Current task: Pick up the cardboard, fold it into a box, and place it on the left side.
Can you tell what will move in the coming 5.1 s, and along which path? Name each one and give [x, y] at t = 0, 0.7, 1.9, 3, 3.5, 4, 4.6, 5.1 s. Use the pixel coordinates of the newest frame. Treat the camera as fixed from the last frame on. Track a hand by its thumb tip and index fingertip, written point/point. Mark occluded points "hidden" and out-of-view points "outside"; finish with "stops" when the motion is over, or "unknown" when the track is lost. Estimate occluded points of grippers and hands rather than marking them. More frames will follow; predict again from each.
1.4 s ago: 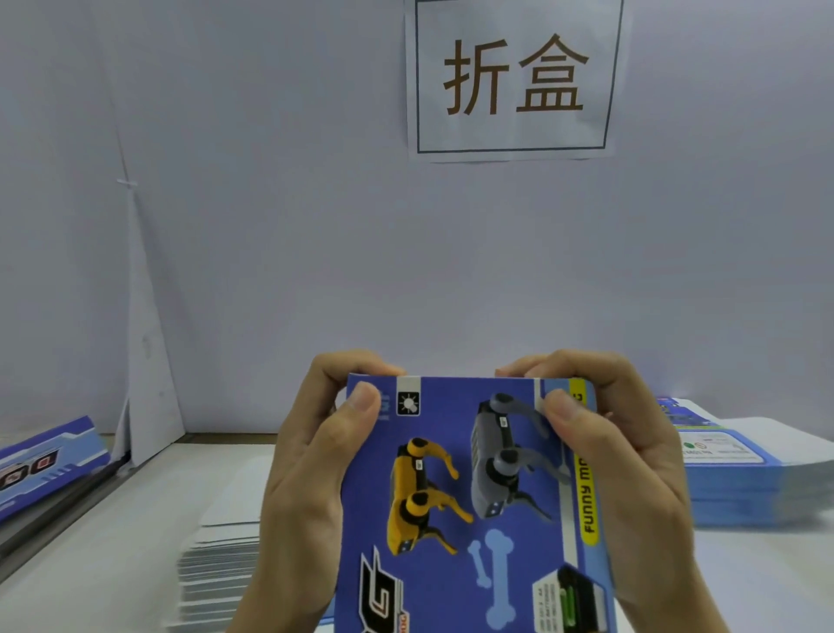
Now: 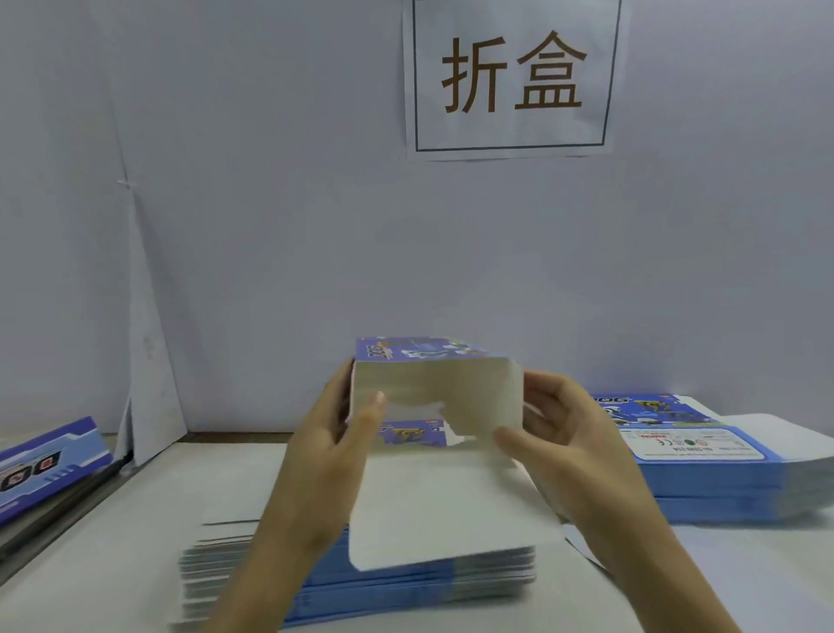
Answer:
blue robot dog cardboard box: [437, 424] [440, 421] [472, 423] [434, 451] [409, 455] [403, 430] [402, 453] [407, 476]
left hand: [382, 389]/[388, 356] [371, 386]/[377, 341] [393, 410]/[404, 398] [438, 530]/[410, 356] unknown
right hand: [489, 435]/[498, 384] [517, 420]/[501, 426] [554, 393]/[544, 394] [595, 409]/[575, 415] [524, 423]/[496, 435] [483, 387]/[469, 391] [579, 379]/[554, 372] [566, 417]/[552, 443]

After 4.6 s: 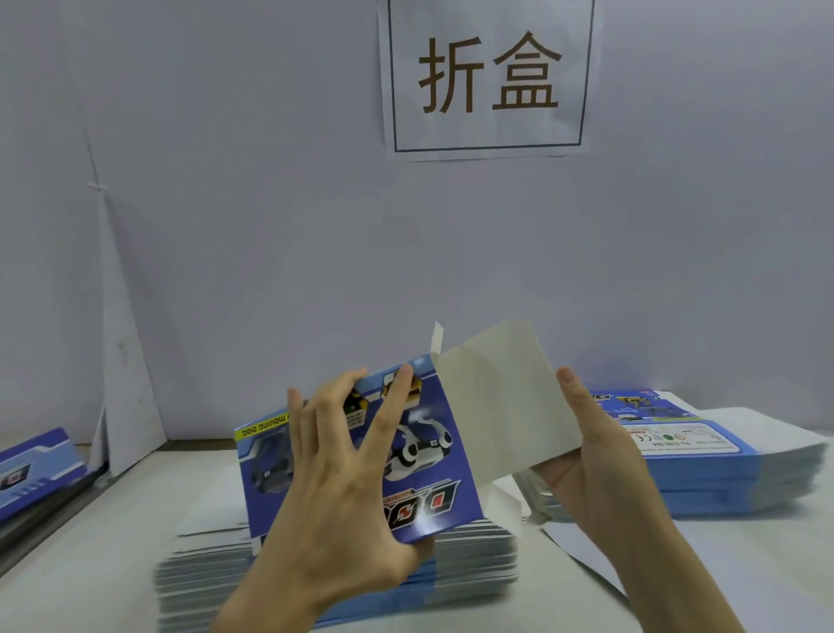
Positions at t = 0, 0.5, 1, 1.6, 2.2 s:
blue robot dog cardboard box: [378, 457] [385, 480] [373, 488] [402, 526] [120, 334]
left hand: [441, 525]/[398, 366] [456, 558]/[454, 405] [475, 558]/[455, 440] [458, 576]/[411, 364] [79, 374]/[114, 375]
right hand: [555, 378]/[531, 371] [545, 416]/[531, 442] [536, 405]/[511, 372] [533, 408]/[523, 385] [580, 421]/[534, 416]

